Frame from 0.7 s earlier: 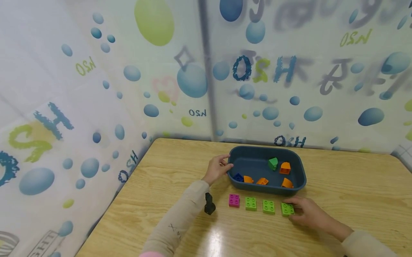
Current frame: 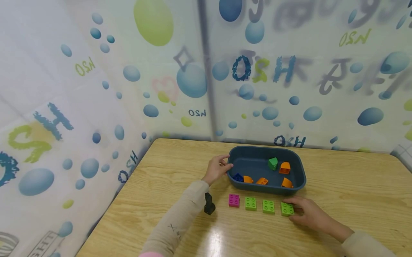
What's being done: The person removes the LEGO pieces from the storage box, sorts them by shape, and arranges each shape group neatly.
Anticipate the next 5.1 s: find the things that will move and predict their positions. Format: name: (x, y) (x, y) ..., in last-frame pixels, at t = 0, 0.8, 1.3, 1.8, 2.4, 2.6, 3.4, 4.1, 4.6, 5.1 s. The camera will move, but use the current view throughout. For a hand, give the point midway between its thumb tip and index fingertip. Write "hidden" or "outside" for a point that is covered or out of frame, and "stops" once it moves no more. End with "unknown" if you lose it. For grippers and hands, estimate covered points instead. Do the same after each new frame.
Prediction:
blue square brick: (238, 178) (238, 178) (238, 178) (238, 178) (238, 178) (238, 178) (238, 174) (242, 170) (250, 168) (261, 169)
right hand: (281, 212) (287, 204) (271, 183) (248, 174) (235, 175) (235, 176) (235, 175) (239, 170) (246, 169) (256, 169)

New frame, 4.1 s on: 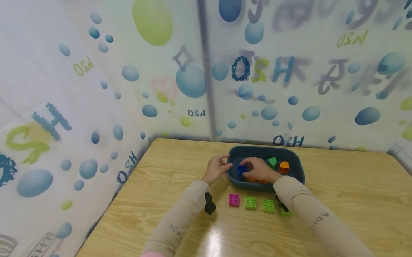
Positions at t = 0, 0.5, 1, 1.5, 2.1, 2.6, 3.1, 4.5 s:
blue square brick: (242, 170) (250, 168) (261, 168) (275, 176) (293, 191) (306, 204) (310, 208) (313, 208)
right hand: (238, 170) (246, 169) (256, 169) (270, 177) (288, 191) (301, 201) (304, 208) (307, 208)

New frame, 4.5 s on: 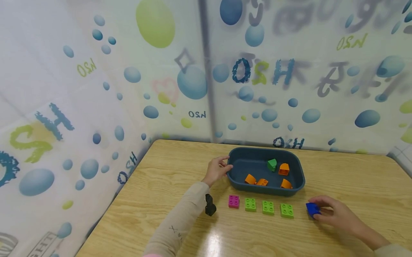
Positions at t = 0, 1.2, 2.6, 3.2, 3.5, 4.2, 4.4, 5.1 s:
right hand: (307, 209) (300, 211) (306, 206) (296, 178) (287, 164) (273, 161) stops

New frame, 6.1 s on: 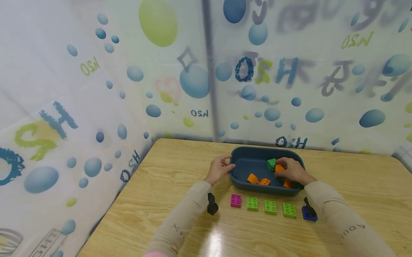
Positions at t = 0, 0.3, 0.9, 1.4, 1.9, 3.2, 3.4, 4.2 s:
orange curved brick: (280, 169) (280, 170) (280, 170) (275, 168) (270, 172) (235, 225) stops
right hand: (272, 168) (272, 168) (273, 170) (271, 166) (267, 169) (233, 222) stops

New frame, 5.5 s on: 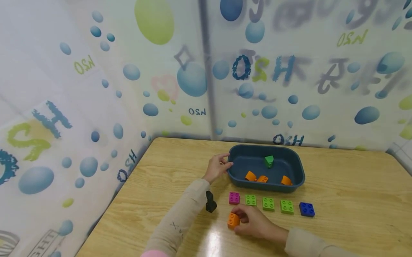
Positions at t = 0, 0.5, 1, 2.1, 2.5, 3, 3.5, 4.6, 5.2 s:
right hand: (228, 222) (229, 221) (229, 219) (255, 163) (260, 163) (258, 177) (258, 178) (260, 173) (260, 179)

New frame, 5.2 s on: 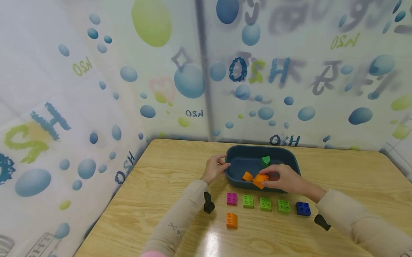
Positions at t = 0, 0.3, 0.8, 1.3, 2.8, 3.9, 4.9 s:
orange curved brick: (260, 181) (256, 199) (254, 220) (253, 221) (253, 224) (251, 225) (249, 221)
right hand: (257, 180) (253, 198) (249, 220) (247, 222) (250, 223) (245, 224) (242, 223)

